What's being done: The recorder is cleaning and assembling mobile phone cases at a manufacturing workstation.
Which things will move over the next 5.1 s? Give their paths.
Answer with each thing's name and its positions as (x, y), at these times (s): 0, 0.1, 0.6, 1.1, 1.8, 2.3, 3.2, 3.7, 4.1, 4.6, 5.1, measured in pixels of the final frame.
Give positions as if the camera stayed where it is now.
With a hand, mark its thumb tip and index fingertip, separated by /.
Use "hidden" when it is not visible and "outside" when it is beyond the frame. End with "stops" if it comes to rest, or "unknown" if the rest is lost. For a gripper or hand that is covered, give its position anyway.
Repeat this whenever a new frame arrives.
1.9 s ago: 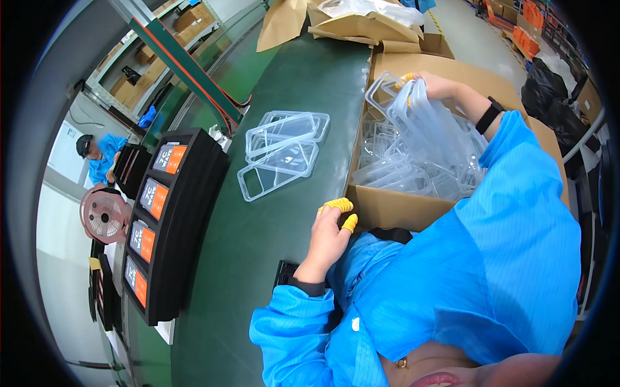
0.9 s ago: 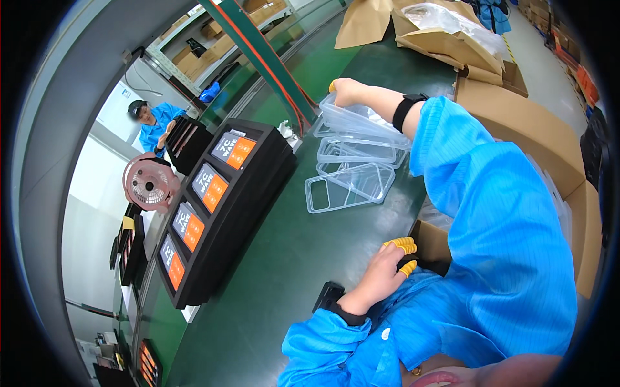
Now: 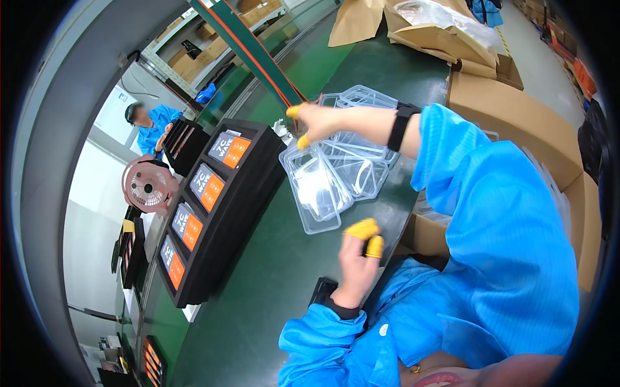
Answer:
bunch of clear phone cases: (341, 155) (341, 158) (346, 158) (348, 143) (348, 154) (348, 154) (348, 154) (348, 154) (348, 154) (346, 183) (338, 177)
bunch of clear phone cases: hidden hidden hidden hidden hidden hidden hidden (472, 191) (398, 102) (336, 128) (358, 119)
left hand: (378, 238)/(375, 227) (336, 232)/(321, 221) (329, 216)/(323, 207) (322, 202)/(322, 191) (305, 212)/(313, 204) (252, 269)/(260, 263) (314, 237)/(302, 235) (294, 253)/(290, 244) (312, 242)/(307, 232) (315, 181)/(321, 168) (348, 188)/(333, 175)
right hand: (303, 146)/(290, 114) (316, 122)/(305, 93) (383, 112)/(379, 105) (374, 96)/(375, 94) (416, 90)/(415, 83) (456, 224)/(439, 189) (458, 178)/(451, 166) (479, 177)/(479, 163) (419, 97)/(400, 91) (362, 127)/(347, 137) (368, 81)/(347, 74)

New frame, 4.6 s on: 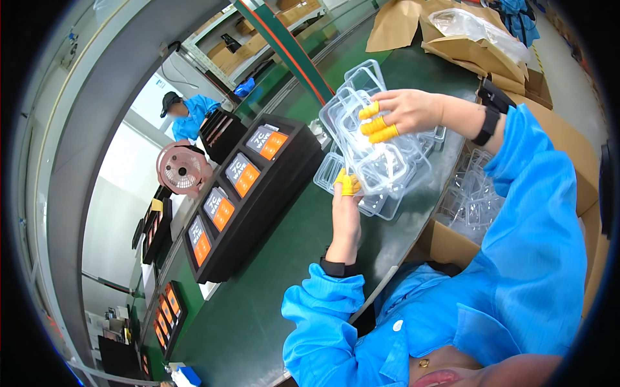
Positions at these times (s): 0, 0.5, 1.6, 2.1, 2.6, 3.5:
bunch of clear phone cases: (368, 131) (395, 121) stops
black foam phone tray: (169, 317) (169, 317) (169, 317) (168, 312) (171, 305) (230, 344)
left hand: (344, 178)/(351, 167) (374, 189)/(362, 175) (213, 313)/(203, 321) (201, 294)/(190, 297) (195, 305)/(191, 307) (292, 357)/(280, 364)
right hand: (392, 132)/(377, 140) (402, 89)/(382, 81) (337, 261)/(327, 261) (320, 292)/(313, 290) (316, 299)/(308, 296) (328, 223)/(325, 210)

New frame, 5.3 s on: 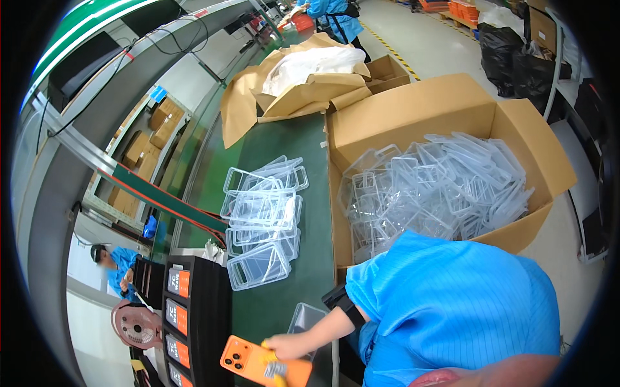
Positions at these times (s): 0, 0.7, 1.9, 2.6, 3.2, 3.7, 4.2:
orange phone with 7C Wave screen film: (266, 363) (323, 330) (306, 343) (293, 349) (281, 341) (269, 363) outside
clear phone case: (307, 327) (306, 339) (293, 353) (288, 354) (280, 341) (266, 366) outside
left hand: (278, 376)/(267, 372) (326, 356)/(287, 358) (299, 370)/(293, 371) (343, 356)/(326, 352) outside outside outside
right hand: (264, 363)/(266, 359) (331, 333)/(309, 333) (304, 354)/(283, 333) (297, 367)/(282, 353) (289, 352)/(276, 336) (275, 371)/(264, 357) (264, 303)/(254, 288)

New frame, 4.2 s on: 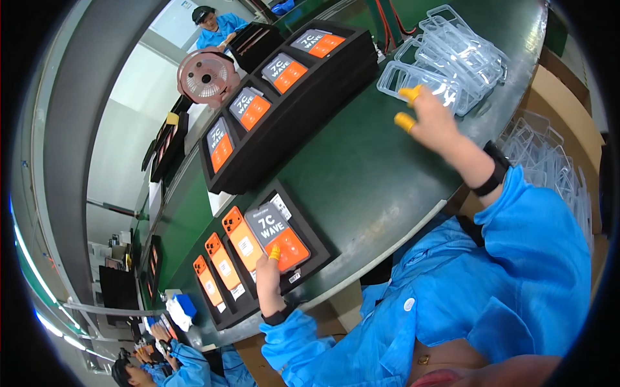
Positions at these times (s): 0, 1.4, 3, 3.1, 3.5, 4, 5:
orange phone with 7C Wave screen film: (241, 238) (243, 235) (394, 209) (400, 214) (394, 208) (376, 212) (369, 209)
clear phone case: (418, 87) (388, 127) (392, 200) (392, 200) (393, 207) (375, 210) (369, 207)
left hand: (277, 246)/(280, 241) (237, 249)/(238, 249) (393, 249)/(349, 213) (393, 249)/(351, 213) (391, 237)/(359, 210) (392, 244)/(356, 221) (356, 222)/(344, 217)
right hand: (400, 123)/(404, 101) (406, 141)/(411, 132) (420, 199)/(412, 188) (425, 201)/(415, 193) (416, 215)/(381, 177) (393, 227)/(381, 172) (388, 209)/(389, 186)

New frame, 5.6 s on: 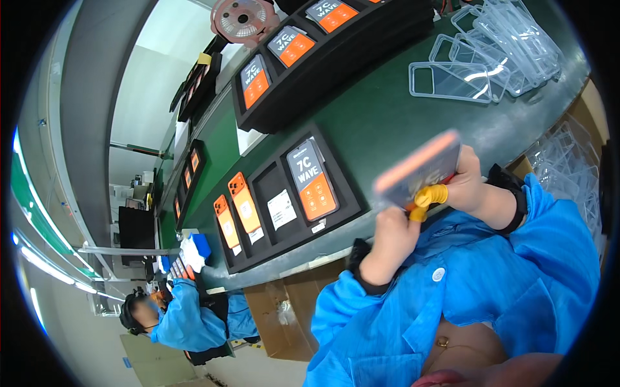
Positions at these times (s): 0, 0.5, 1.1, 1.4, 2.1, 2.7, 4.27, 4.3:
orange phone with 7C Wave screen film: (418, 171) (444, 141) (269, 196) (276, 204) (282, 200) stops
orange phone with 7C Wave screen film: (244, 203) (244, 203) (244, 203) (244, 203) (237, 195) (432, 180) (417, 165) (416, 164)
clear phone case: (418, 171) (444, 142) (269, 196) (276, 204) (282, 200) stops
clear phone case: (449, 81) (449, 81) (456, 85) (425, 155) (434, 159) (432, 156) (415, 163) (414, 162)
white barcode label: (281, 209) (277, 177) hidden hidden hidden hidden hidden hidden
left hand: (417, 209)/(411, 190) (285, 186)/(282, 176) (259, 216)/(264, 205) (270, 221)/(264, 223) (228, 207)/(233, 203) (420, 203)/(389, 160) (422, 197)/(391, 171) (418, 192)/(395, 174)
right hand: (421, 203)/(417, 163) (442, 138)/(437, 127) (463, 107)/(464, 92) (450, 170)/(451, 157) (456, 179)/(454, 160) (451, 175)/(447, 161) (431, 184)/(421, 123) (429, 184)/(423, 122)

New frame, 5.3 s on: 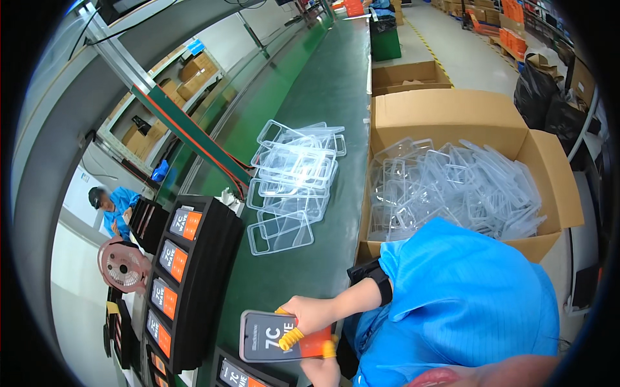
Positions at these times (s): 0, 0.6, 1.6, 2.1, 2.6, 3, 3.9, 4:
orange phone with 7C Wave screen film: (286, 337) (315, 264) (268, 372) outside stops
orange phone with 7C Wave screen film: outside outside outside outside outside outside (295, 327) (299, 327)
clear phone case: (286, 337) (314, 264) (267, 372) outside stops
clear phone case: (281, 233) (281, 233) (281, 233) (289, 257) (302, 304) (303, 310) (296, 321) (302, 318)
left hand: (330, 343)/(316, 334) outside outside/(272, 382) outside outside outside (318, 337)/(278, 335) (320, 338)/(280, 336)
right hand: (285, 347)/(281, 332) (307, 253)/(302, 264) (271, 369)/(267, 367) (309, 262)/(306, 257) (323, 300)/(321, 290) (326, 308)/(321, 297) (309, 314)/(276, 308) (330, 319)/(289, 317)

